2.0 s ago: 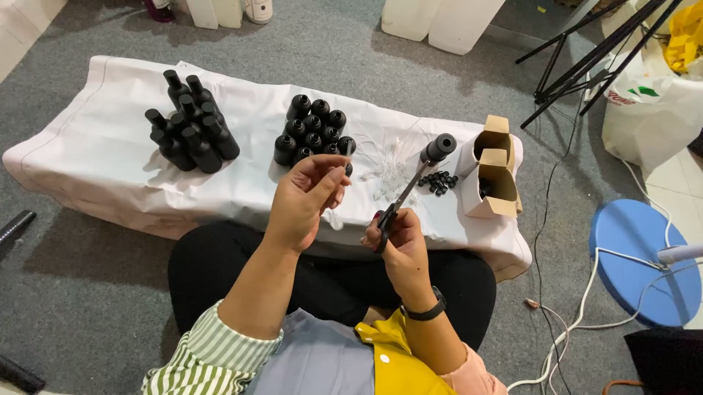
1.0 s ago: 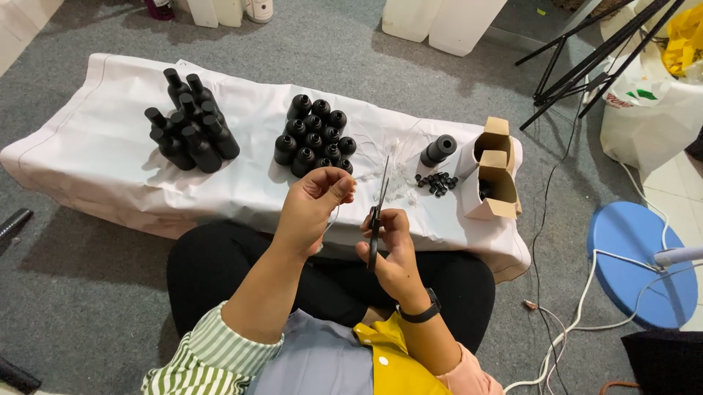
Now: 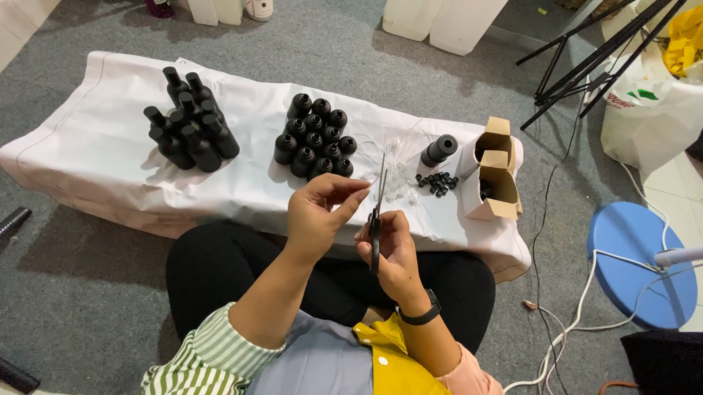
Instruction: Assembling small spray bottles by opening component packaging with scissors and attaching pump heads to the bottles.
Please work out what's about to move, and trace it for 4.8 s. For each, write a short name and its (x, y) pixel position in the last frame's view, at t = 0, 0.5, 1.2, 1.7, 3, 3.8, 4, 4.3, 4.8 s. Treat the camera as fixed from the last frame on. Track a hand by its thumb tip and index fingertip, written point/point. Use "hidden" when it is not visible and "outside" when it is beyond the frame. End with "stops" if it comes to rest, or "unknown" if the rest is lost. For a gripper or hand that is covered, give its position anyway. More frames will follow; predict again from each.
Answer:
clear spray pump with dip tube: (347, 204) (349, 206) (350, 210) (350, 215) stops
left hand: (369, 197)/(364, 186) (371, 200)/(369, 185) (373, 206)/(371, 190) (370, 211)/(368, 194) (370, 212)/(369, 202) stops

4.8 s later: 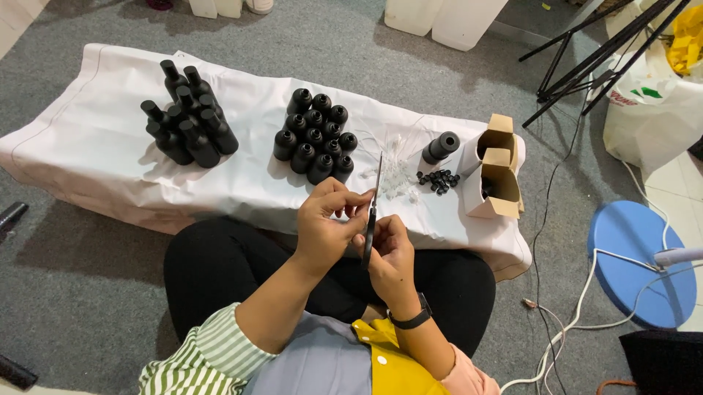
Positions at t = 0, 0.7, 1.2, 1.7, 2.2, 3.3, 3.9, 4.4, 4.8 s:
black and pink scissors: (372, 213) (371, 213) (413, 198) (391, 210) stops
clear spray pump with dip tube: (351, 213) (351, 213) (317, 194) (327, 221) (339, 232) (364, 177) (403, 199) (453, 189) (452, 231)
matte black bottle: (343, 168) (343, 168) (343, 168) (343, 168) (343, 168) (346, 170) (348, 190) (333, 194) (329, 196)
left hand: (373, 208)/(371, 197) (372, 209)/(370, 196) (321, 174)/(320, 163) (278, 164)/(283, 144) (300, 167)/(305, 162) (290, 170)/(294, 158) (347, 204)/(342, 178) (332, 214)/(324, 170) (325, 217)/(319, 172)
right hand: (354, 231)/(369, 234) (355, 230)/(365, 241) (398, 204)/(417, 208) (408, 206)/(403, 193) (343, 237)/(337, 224) (343, 175)/(358, 160) (392, 209)/(404, 177) (469, 211)/(474, 205) (477, 234)/(471, 232)

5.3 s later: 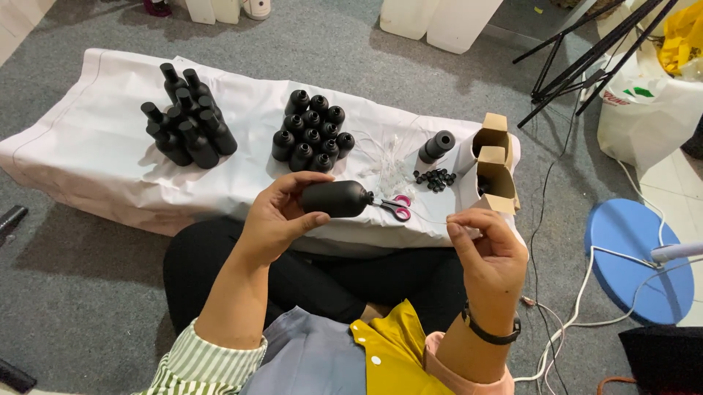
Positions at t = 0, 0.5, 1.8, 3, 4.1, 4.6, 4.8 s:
clear spray pump with dip tube: (434, 222) (422, 211) (406, 214) (391, 220) (364, 204) (347, 195) (346, 194)
matte black bottle: (336, 199) (343, 207) (340, 211) (342, 215) (333, 208) (325, 205) (323, 205)
left hand: (329, 219)/(323, 177) (339, 226)/(336, 186) (338, 229)/(335, 191) (336, 228)/(335, 197) (328, 211)/(330, 194) (320, 199)/(327, 189) (323, 198)/(334, 193)
right hand: (454, 222)/(453, 222) (430, 209)/(431, 208) (405, 210)/(411, 213) (400, 222)/(400, 212) (368, 197)/(362, 199) (355, 190)/(345, 194) (353, 190)/(342, 195)

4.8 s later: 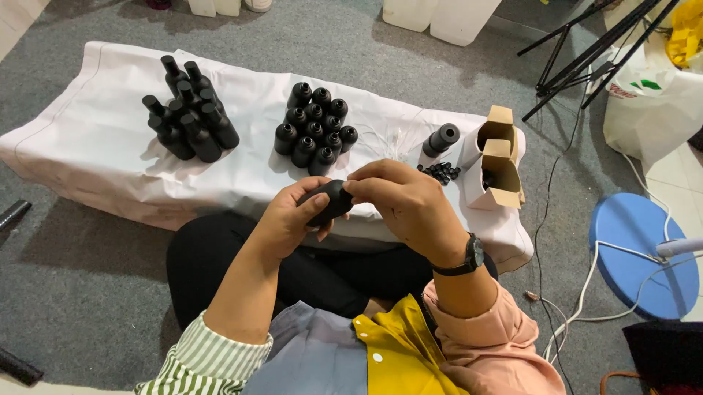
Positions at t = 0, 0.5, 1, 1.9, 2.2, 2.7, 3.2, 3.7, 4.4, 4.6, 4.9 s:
clear spray pump with dip tube: (349, 190) (362, 183) (359, 187) (370, 179) (374, 183) (376, 197) (381, 205) (378, 215) (383, 208) (380, 216) (385, 216)
matte black bottle: (326, 201) (331, 197) (335, 204) (348, 206) (353, 209) (377, 230) (378, 243) (385, 258) (380, 251) (374, 252) (376, 256)
left hand: (326, 193)/(337, 188) (322, 176)/(335, 192) (328, 180)/(336, 198) (331, 169)/(357, 203) (337, 175)/(364, 197) (378, 189)/(381, 175) (384, 200)/(386, 194) (372, 207)/(388, 212) (375, 203)/(382, 194) (382, 209)/(380, 196) (379, 208)/(381, 203)
right hand: (357, 186)/(345, 191) (368, 183)/(361, 172) (372, 179)/(365, 191) (371, 208)/(371, 175) (361, 214)/(358, 201) (370, 234)/(382, 210) (389, 235)/(377, 220) (416, 234)/(361, 239) (404, 245)/(376, 226) (388, 249)/(371, 225) (397, 252)/(380, 230)

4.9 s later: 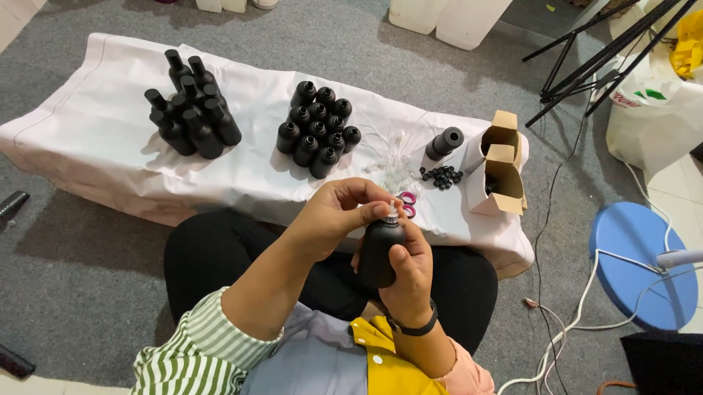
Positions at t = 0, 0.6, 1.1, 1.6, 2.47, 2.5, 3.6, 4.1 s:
clear spray pump with dip tube: (391, 214) (391, 215) (387, 217) (394, 212) (354, 172) (355, 172) (358, 153) (363, 153)
matte black bottle: (381, 253) (398, 260) (377, 254) (381, 249) (354, 203) (353, 204) (346, 186) (349, 186)
left hand: (385, 206)/(388, 201) (385, 211)/(383, 214) (386, 214)/(388, 209) (385, 207)/(387, 201) (347, 173)/(362, 179) (344, 170)/(361, 179) (327, 153)/(368, 161) (334, 151)/(377, 157)
right hand: (403, 249)/(385, 227) (417, 231)/(376, 247) (401, 248)/(383, 228) (401, 245)/(387, 227) (384, 226)/(398, 163) (391, 220)/(407, 158) (493, 143)/(494, 143) (481, 151)/(486, 144)

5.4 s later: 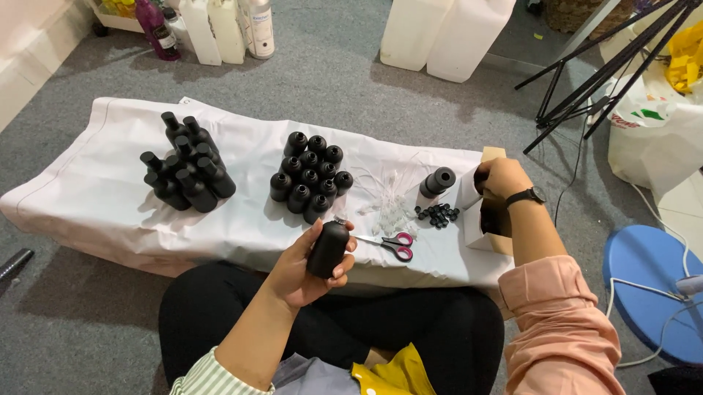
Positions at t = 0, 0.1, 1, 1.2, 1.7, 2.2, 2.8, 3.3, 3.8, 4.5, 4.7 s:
clear spray pump with dip tube: (341, 217) (341, 218) (336, 212) (340, 214) (345, 234) (372, 263) (391, 280) (388, 281) (383, 280) stops
matte black bottle: (327, 249) (327, 250) (322, 246) (325, 249) (325, 262) (338, 274) (345, 284) (343, 286) stops
small black pump collar: hidden hidden (483, 155) (455, 201) (458, 265) (439, 280) (408, 282) (405, 285) (398, 282) (397, 286) (396, 287)
left hand: (316, 217)/(351, 223) (315, 217)/(351, 224) (314, 228)/(346, 216) (330, 247)/(344, 220) (336, 271)/(335, 231) (349, 305)/(345, 252) (362, 308)/(354, 261) (362, 309)/(355, 265) (356, 300)/(350, 265) (356, 304)/(351, 266) (356, 305)/(353, 269)
right hand: (483, 186)/(478, 176) (484, 184)/(482, 173) (486, 164)/(487, 144) (469, 208)/(469, 191) (478, 281)/(468, 268) (460, 285)/(446, 280) (395, 296)/(403, 270) (388, 288)/(396, 274) (385, 283)/(385, 270) (397, 288)/(397, 277) (397, 290)/(400, 275)

